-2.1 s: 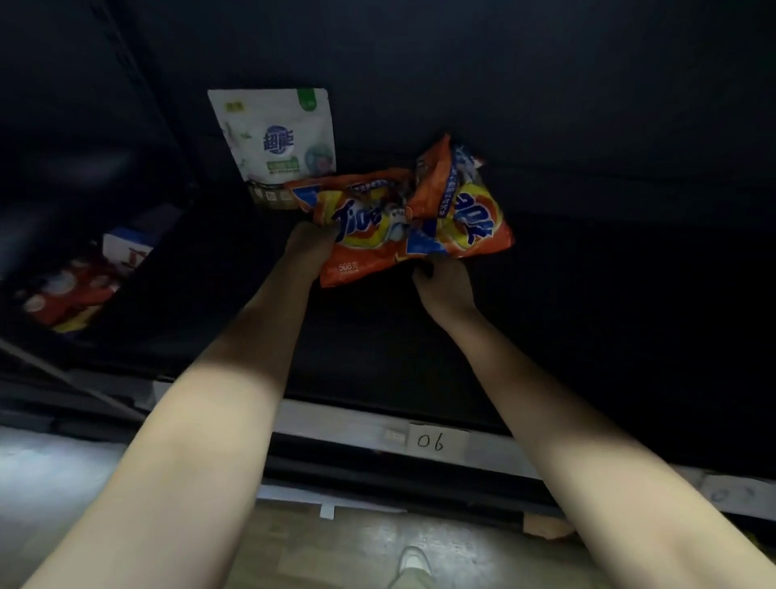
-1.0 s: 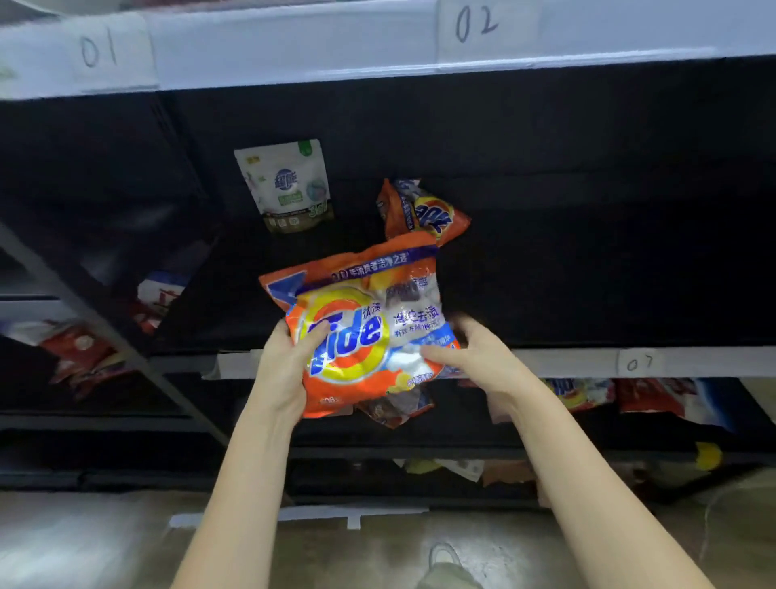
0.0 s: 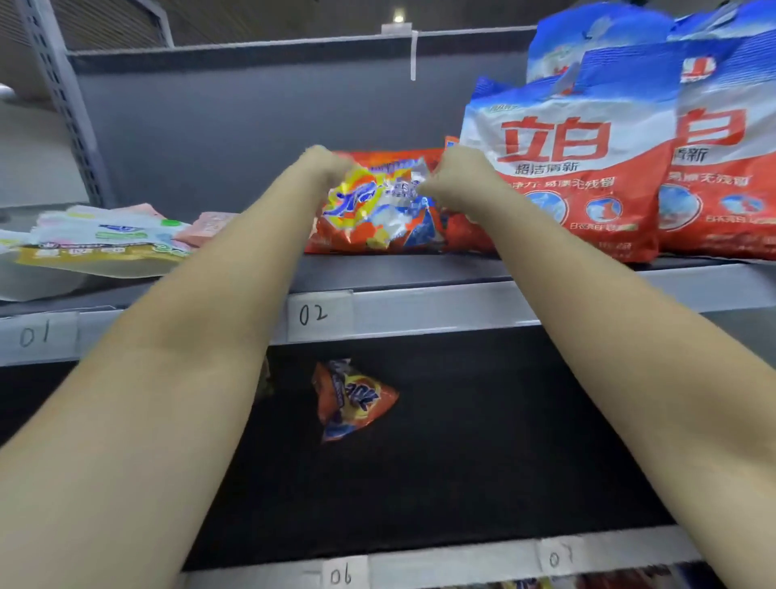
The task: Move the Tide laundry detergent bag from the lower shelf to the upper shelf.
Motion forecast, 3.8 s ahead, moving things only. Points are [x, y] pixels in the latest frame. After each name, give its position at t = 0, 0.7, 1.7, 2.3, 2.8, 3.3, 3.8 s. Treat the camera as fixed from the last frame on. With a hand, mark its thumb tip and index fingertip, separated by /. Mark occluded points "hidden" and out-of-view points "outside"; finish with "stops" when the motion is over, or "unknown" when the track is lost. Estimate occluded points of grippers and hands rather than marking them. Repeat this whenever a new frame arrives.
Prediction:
orange Tide detergent bag: [378, 204] [378, 227] [378, 227] [378, 227] [378, 227] hidden hidden
orange Tide detergent bag: [352, 398] [352, 398] [350, 401] [332, 455] [260, 577] [383, 186] [408, 216]
left hand: [352, 164]/[345, 178] [329, 383]/[339, 365] [338, 375]/[328, 394] [291, 426]/[301, 426] [176, 493]/[205, 507] [285, 139]/[304, 152] [308, 221]/[315, 213]
right hand: [430, 187]/[446, 187] [364, 398]/[365, 368] [349, 387]/[368, 402] [353, 459]/[366, 439] outside/[350, 544] [437, 191]/[446, 181] [491, 264]/[485, 227]

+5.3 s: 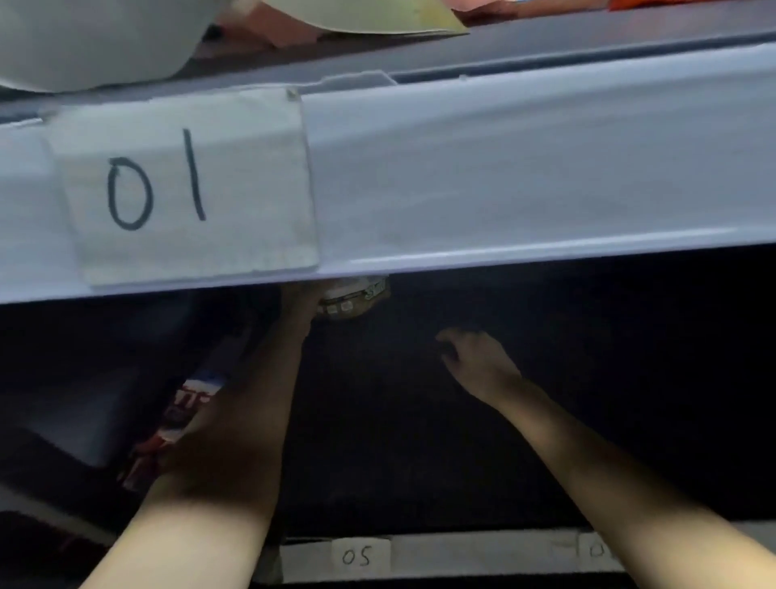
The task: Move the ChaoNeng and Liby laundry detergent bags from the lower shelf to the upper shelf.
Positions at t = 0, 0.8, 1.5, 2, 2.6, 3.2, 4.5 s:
white ChaoNeng detergent pouch: [352, 291] outside outside [504, 551] [503, 539] outside outside
pink Liby detergent pouch: [642, 520] [642, 520] [642, 520] [631, 505] [626, 530] outside outside
left hand: [338, 279]/[314, 269] outside/[453, 558] outside [489, 552]/[484, 535] [493, 539]/[481, 518] outside outside
right hand: [442, 343]/[434, 333] outside/[658, 572] outside/[531, 574] [627, 511]/[657, 539] [627, 539]/[640, 531] outside outside

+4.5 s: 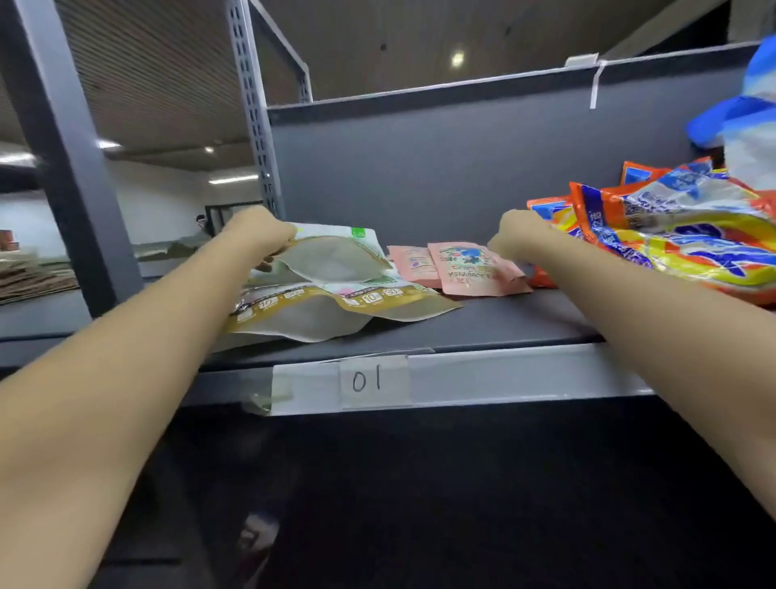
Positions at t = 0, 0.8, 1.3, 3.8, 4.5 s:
pink Liby detergent pouch: [477, 268] [493, 275] stops
orange Tide detergent bag: outside outside outside hidden [601, 164]
left hand: [281, 234]/[276, 242] outside outside outside [565, 120]/[559, 117]
right hand: [499, 243]/[507, 252] outside outside outside [659, 158]/[678, 157]

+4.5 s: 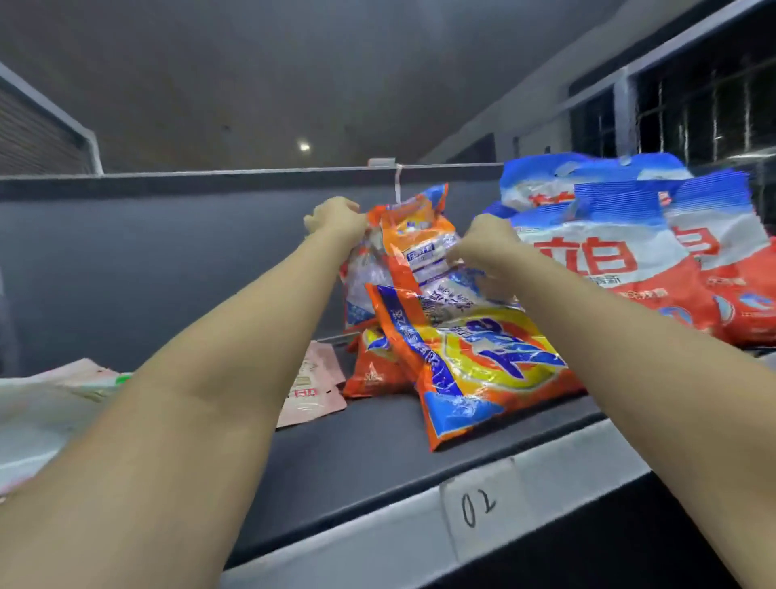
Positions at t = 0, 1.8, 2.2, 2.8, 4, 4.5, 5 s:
pink Liby detergent pouch: hidden outside outside outside hidden hidden [267, 393]
white ChaoNeng detergent pouch: hidden outside outside outside [123, 301] [44, 371] [44, 371]
left hand: [368, 214]/[364, 210] outside outside outside unknown
right hand: [449, 253]/[460, 253] outside outside outside [172, 314]/[187, 309] [250, 332]/[263, 346] [356, 352]/[361, 349]

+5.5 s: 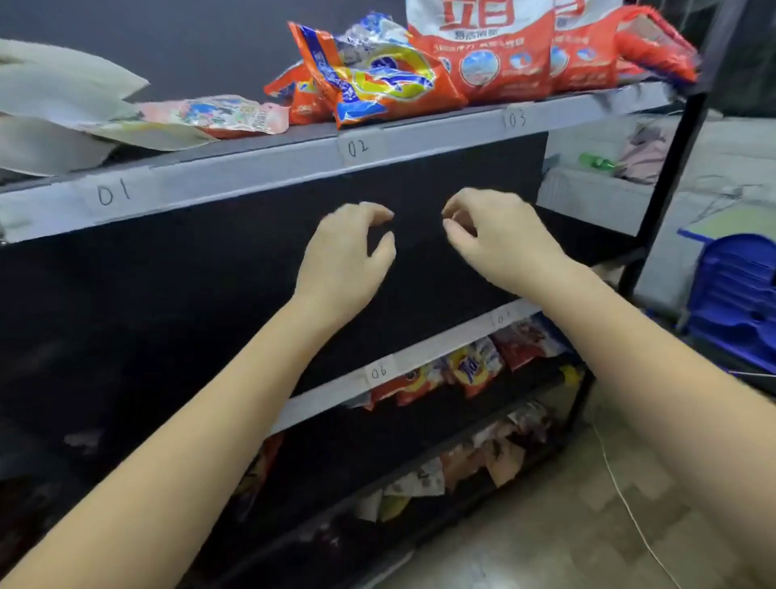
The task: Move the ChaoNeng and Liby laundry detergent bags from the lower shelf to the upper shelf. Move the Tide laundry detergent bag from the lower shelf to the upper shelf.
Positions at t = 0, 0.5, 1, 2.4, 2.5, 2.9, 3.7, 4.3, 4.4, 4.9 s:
orange Tide detergent bag: [474, 366] [474, 366] [481, 369] [717, 198] [716, 144] outside [367, 13] hidden hidden hidden
left hand: [389, 231]/[390, 206] [487, 398]/[483, 390] [476, 380]/[463, 384] [683, 171]/[686, 179] [690, 116]/[698, 122] unknown
right hand: [446, 214]/[444, 209] [554, 387]/[550, 385] [519, 368]/[517, 366] [755, 196]/[748, 208] [774, 134]/[757, 136] outside outside [646, 151]/[618, 149] [646, 227]/[624, 219] [532, 400]/[521, 400]

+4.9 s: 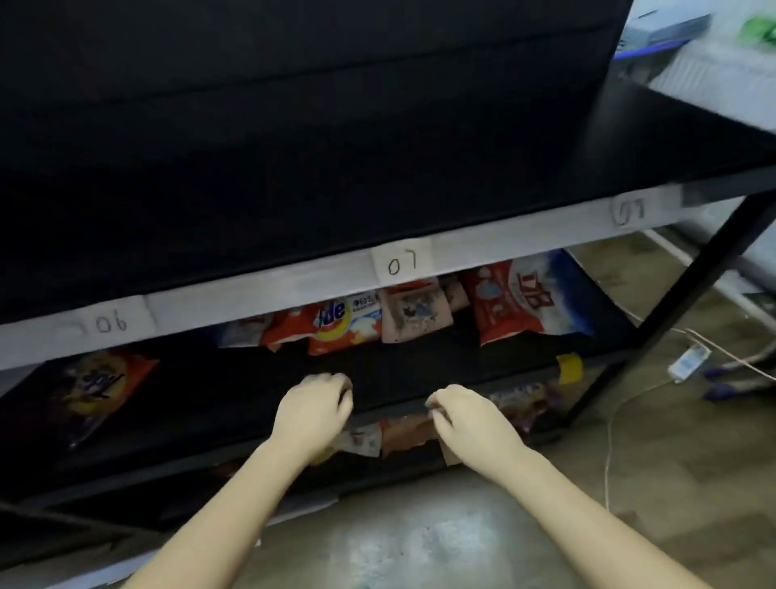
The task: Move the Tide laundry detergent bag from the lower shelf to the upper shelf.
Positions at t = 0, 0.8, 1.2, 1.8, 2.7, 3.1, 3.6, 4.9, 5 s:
orange Tide detergent bag: [346, 322] [349, 321] [348, 383] [394, 425] hidden outside hidden hidden hidden
left hand: [351, 387]/[352, 382] [332, 331]/[319, 343] [335, 400]/[335, 407] [367, 442]/[377, 435] unknown
right hand: [433, 403]/[423, 396] [375, 353]/[372, 342] [386, 379]/[387, 387] [456, 473]/[447, 453] unknown

